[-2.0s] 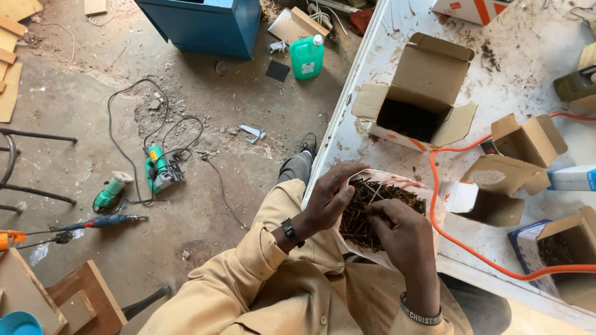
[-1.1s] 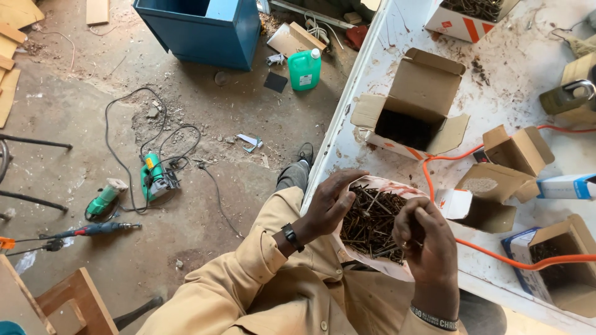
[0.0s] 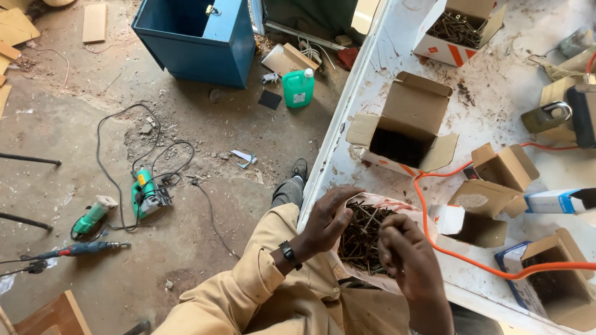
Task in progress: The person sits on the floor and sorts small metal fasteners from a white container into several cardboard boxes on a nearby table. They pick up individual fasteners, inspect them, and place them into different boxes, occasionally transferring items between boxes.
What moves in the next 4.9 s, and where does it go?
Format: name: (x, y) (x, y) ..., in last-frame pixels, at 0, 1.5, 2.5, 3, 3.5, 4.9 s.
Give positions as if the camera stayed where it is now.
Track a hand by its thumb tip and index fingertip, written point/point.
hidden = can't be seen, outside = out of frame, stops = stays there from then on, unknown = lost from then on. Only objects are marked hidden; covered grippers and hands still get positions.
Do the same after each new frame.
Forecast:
right hand: (383, 231)/(382, 232) (393, 233)/(385, 223) (384, 244)/(375, 238) (354, 249)/(364, 244) (379, 251)/(375, 241) (387, 250)/(390, 245)

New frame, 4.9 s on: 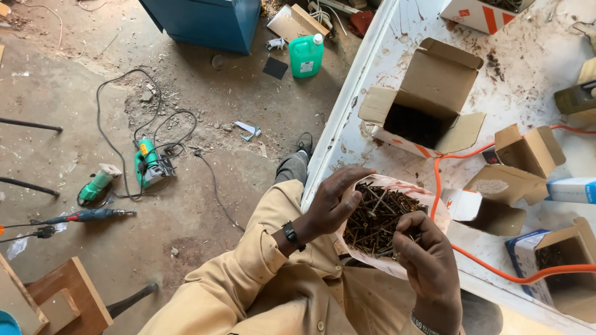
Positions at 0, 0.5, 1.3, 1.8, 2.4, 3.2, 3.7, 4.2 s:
small bunch of rusty nails: (406, 238) (390, 220) (409, 228) (412, 231) (420, 261) (416, 250) (409, 248) (407, 240)
left hand: (360, 191)/(373, 171) (360, 192)/(373, 172) (401, 237)/(411, 229) (414, 238)/(411, 232) (424, 276)/(418, 247) (416, 262)/(407, 260) (402, 255)/(395, 253) (414, 258)/(389, 256)
right hand: (398, 236)/(402, 230) (367, 233)/(368, 221) (413, 221)/(411, 220) (420, 217)/(403, 219) (450, 218)/(440, 220) (443, 221)/(438, 217) (457, 227)/(458, 228) (447, 234)/(422, 210)

